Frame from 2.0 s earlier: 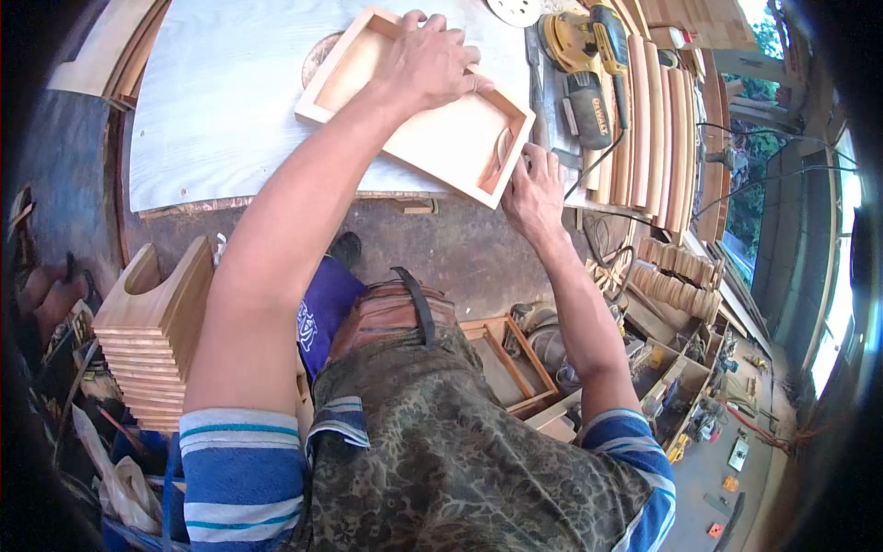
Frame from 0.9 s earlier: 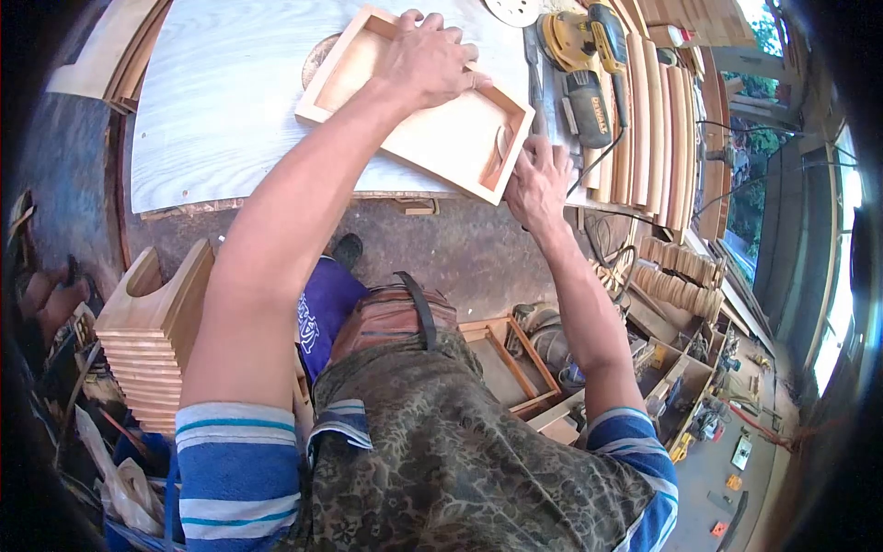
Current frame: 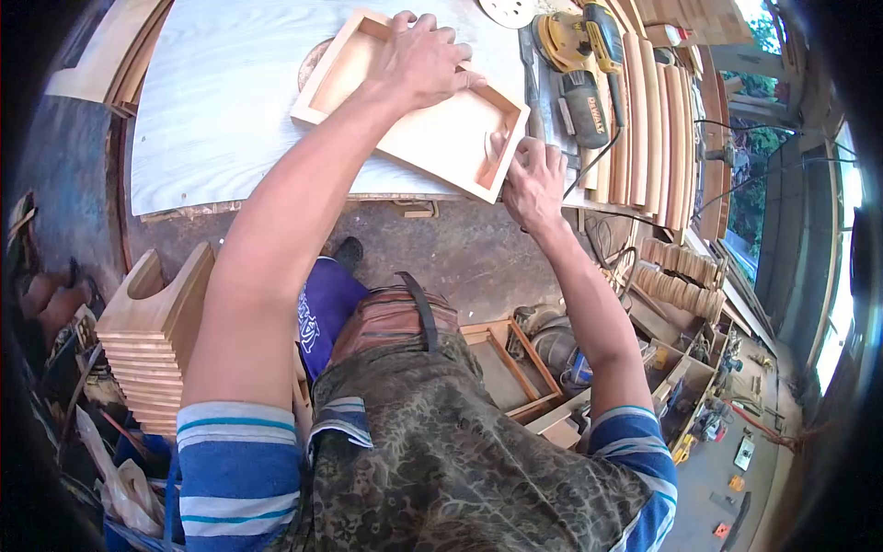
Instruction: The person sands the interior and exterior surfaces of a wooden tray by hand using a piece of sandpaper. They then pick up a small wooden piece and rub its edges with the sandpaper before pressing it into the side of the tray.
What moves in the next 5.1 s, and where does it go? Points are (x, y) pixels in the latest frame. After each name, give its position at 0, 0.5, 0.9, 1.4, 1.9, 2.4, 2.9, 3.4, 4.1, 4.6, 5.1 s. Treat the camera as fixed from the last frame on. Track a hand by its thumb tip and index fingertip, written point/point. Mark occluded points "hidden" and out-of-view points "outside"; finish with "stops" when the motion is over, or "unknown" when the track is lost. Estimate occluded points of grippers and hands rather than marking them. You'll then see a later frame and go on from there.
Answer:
shallow wooden tray with handle slots: (410, 106) (409, 106) (407, 106) (410, 109) (411, 107) (418, 100) (436, 114) (443, 114) (461, 119) (498, 135) (478, 120)
folded sandpaper disc: (502, 150) (497, 164) (526, 170) (509, 183) (504, 160) (489, 172) (499, 167) (495, 169) (497, 171) (506, 179) (493, 183)
left hand: (480, 78)/(457, 58) (481, 78)/(458, 56) (481, 83)/(457, 59) (482, 80)/(461, 60) (480, 80)/(456, 63) (485, 86)/(464, 68) (488, 172)/(477, 132) (478, 175)/(457, 134) (481, 178)/(480, 138) (485, 239)/(511, 188) (471, 215)/(490, 185)
right hand: (514, 173)/(496, 136) (504, 182)/(489, 150) (537, 186)/(532, 158) (507, 172)/(511, 153) (510, 176)/(517, 160) (491, 184)/(492, 185) (503, 185)/(500, 193) (508, 188)/(500, 182) (506, 197)/(500, 185) (503, 199)/(494, 198) (494, 199)/(487, 199)

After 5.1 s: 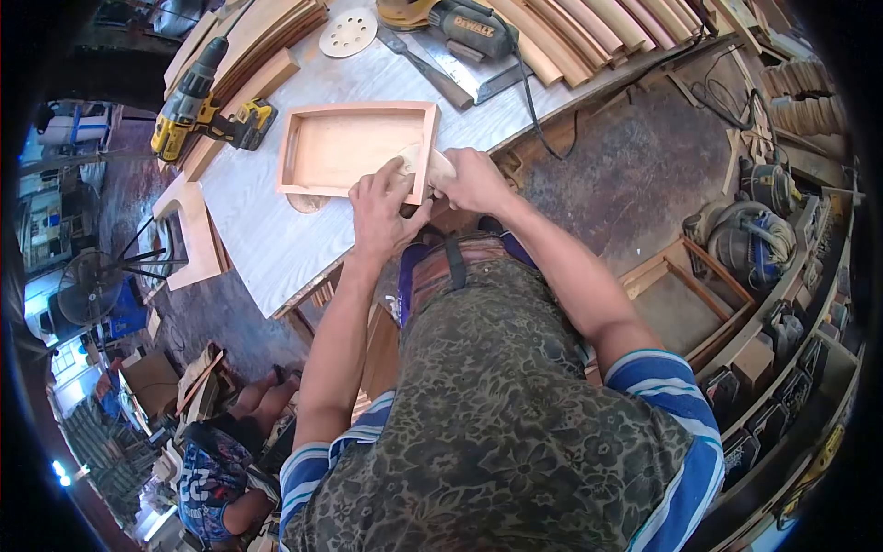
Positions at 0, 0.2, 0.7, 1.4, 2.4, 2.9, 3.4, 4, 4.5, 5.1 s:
shallow wooden tray with handle slots: (357, 152) (362, 146) (362, 136) stops
left hand: (424, 206)/(415, 175) (418, 207)/(416, 175) (407, 201)/(412, 166) (408, 203)/(413, 168) (405, 201)/(403, 175) stops

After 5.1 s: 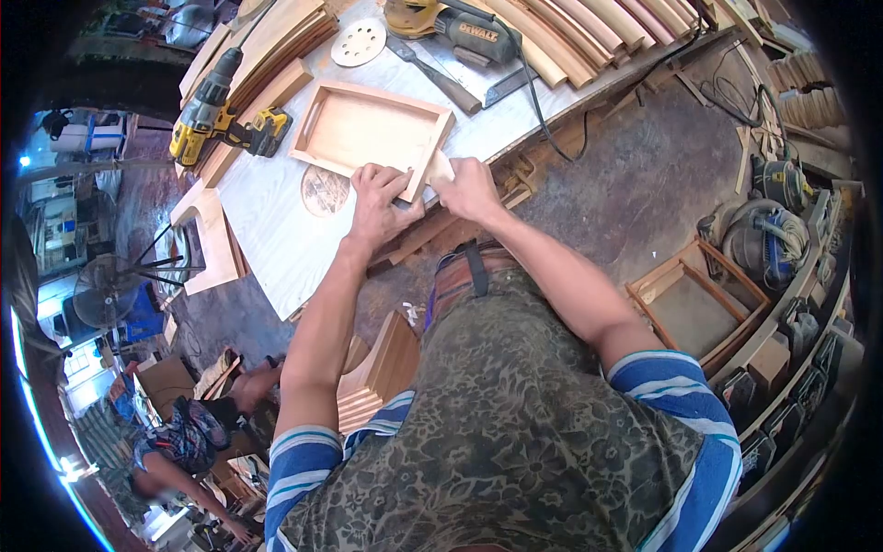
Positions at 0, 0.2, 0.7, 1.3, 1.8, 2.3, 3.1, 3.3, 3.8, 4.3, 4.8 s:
shallow wooden tray with handle slots: (370, 138) (372, 137) (369, 139) (368, 139) (367, 137) (367, 139) (371, 137) (372, 136) (365, 140) (368, 137) (385, 150)
folded sandpaper disc: (439, 168) (437, 164) (434, 151) (432, 157) (437, 156) (427, 161) (499, 185) (469, 168) (451, 165) (438, 163) (453, 200)
left hand: (416, 201)/(415, 175) (417, 202)/(415, 176) (419, 200)/(416, 172) (418, 199)/(414, 168) (417, 198)/(415, 169) (418, 199)/(416, 171) (417, 195)/(409, 167) (424, 187)/(415, 156) (421, 186)/(417, 146) (418, 191)/(418, 149) (433, 217)/(438, 168)
right hand: (436, 176)/(443, 179) (434, 173)/(441, 182) (437, 158)/(446, 168) (430, 163)/(443, 177) (434, 163)/(443, 180) (435, 169)/(447, 178) (531, 197)/(519, 168) (503, 168)/(479, 153) (478, 164)/(449, 152) (455, 173)/(446, 135) (459, 188)/(463, 195)

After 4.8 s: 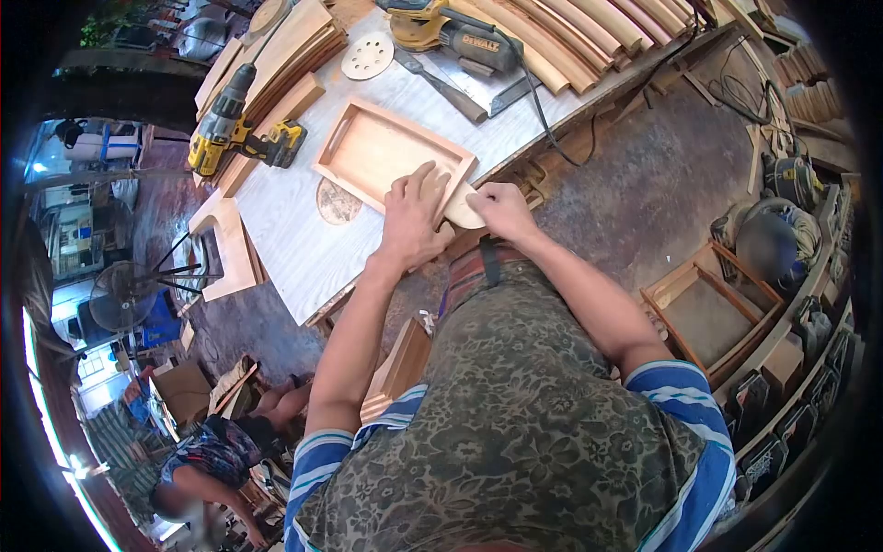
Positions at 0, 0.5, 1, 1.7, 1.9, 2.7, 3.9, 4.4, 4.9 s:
folded sandpaper disc: (462, 207) (459, 192) (467, 197) (465, 194) (465, 196) (465, 196) (456, 192) (455, 194) (559, 201)
right hand: (467, 195)/(472, 202) (467, 180)/(472, 188) (477, 185)/(475, 200) (475, 180)/(475, 198) (472, 180)/(474, 197) (474, 183)/(476, 199) (467, 181)/(468, 199) (468, 181)/(471, 199) (566, 211)/(567, 203)

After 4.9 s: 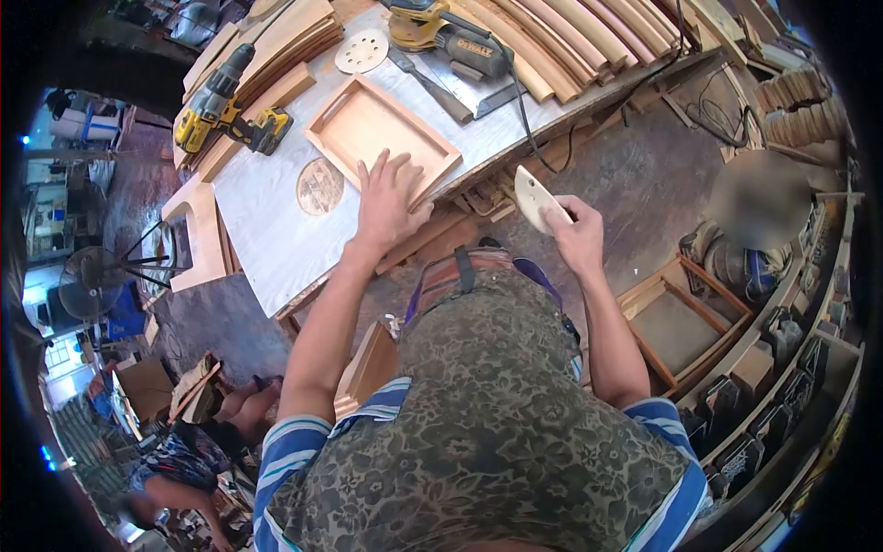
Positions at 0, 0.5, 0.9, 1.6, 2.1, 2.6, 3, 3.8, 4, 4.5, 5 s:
shallow wooden tray with handle slots: (382, 144) (361, 154) (374, 150) (366, 155) (373, 151) (374, 150) (367, 162) (378, 159) stops
folded sandpaper disc: (538, 201) (377, 151) (348, 131) (385, 165) (394, 158) (371, 173) (387, 159) (355, 149) (397, 143) (347, 155) (348, 149)
left hand: (424, 208)/(422, 166) (358, 194)/(326, 176) (332, 143)/(311, 123) (327, 142)/(308, 122) (328, 141)/(310, 121) (326, 143)/(308, 125) (328, 175)/(302, 167) (325, 156)/(323, 149) (324, 156)/(322, 148) (320, 153)/(322, 150) (317, 152)/(319, 147)
right hand: (545, 211)/(546, 203) (389, 176)/(385, 151) (349, 178)/(362, 135) (391, 165)/(385, 147) (397, 175)/(405, 143) (368, 168)/(357, 157) (398, 159)/(386, 149) (363, 162)/(349, 148) (416, 158)/(394, 137) (361, 167)/(343, 150) (363, 164)/(343, 149)

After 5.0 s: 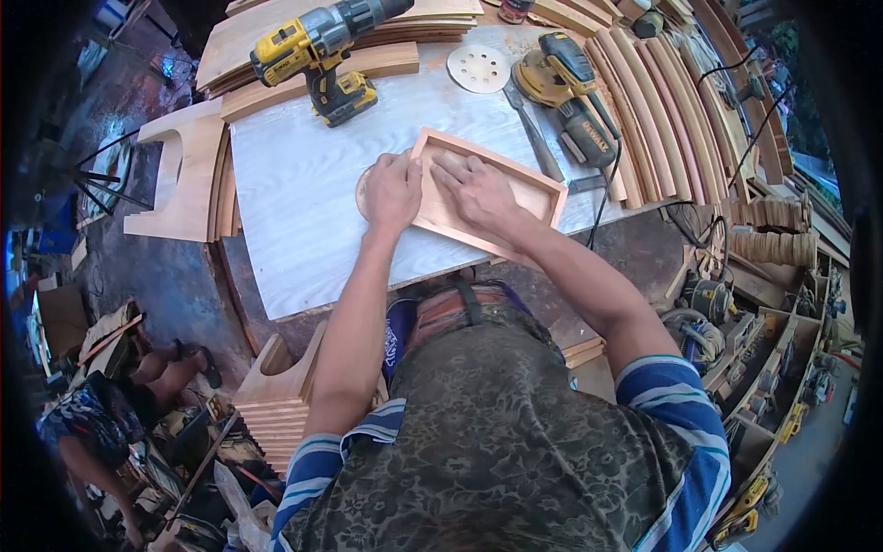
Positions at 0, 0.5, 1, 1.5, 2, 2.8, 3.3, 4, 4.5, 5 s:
shallow wooden tray with handle slots: (477, 197) (479, 194) (475, 183) (475, 183) (476, 184) (473, 175) stops
folded sandpaper disc: (446, 171) (438, 167) (476, 173) (428, 159) (446, 160) (462, 166) (471, 168) (458, 156) (440, 154) (483, 169)
left hand: (416, 160)/(413, 152) (420, 160)/(416, 150) (411, 161)/(406, 153) (410, 158)/(404, 155) (410, 160)/(405, 158) (404, 159)/(395, 159) (404, 158)/(399, 152) stops
right hand: (457, 195)/(439, 168) (452, 188)/(434, 163) (487, 192)/(474, 163) (435, 175)/(420, 151) (454, 181)/(442, 158) (465, 179)/(449, 161) (472, 187)/(454, 164) (464, 167)/(466, 162) (461, 169)/(459, 158) (497, 188)/(485, 177)

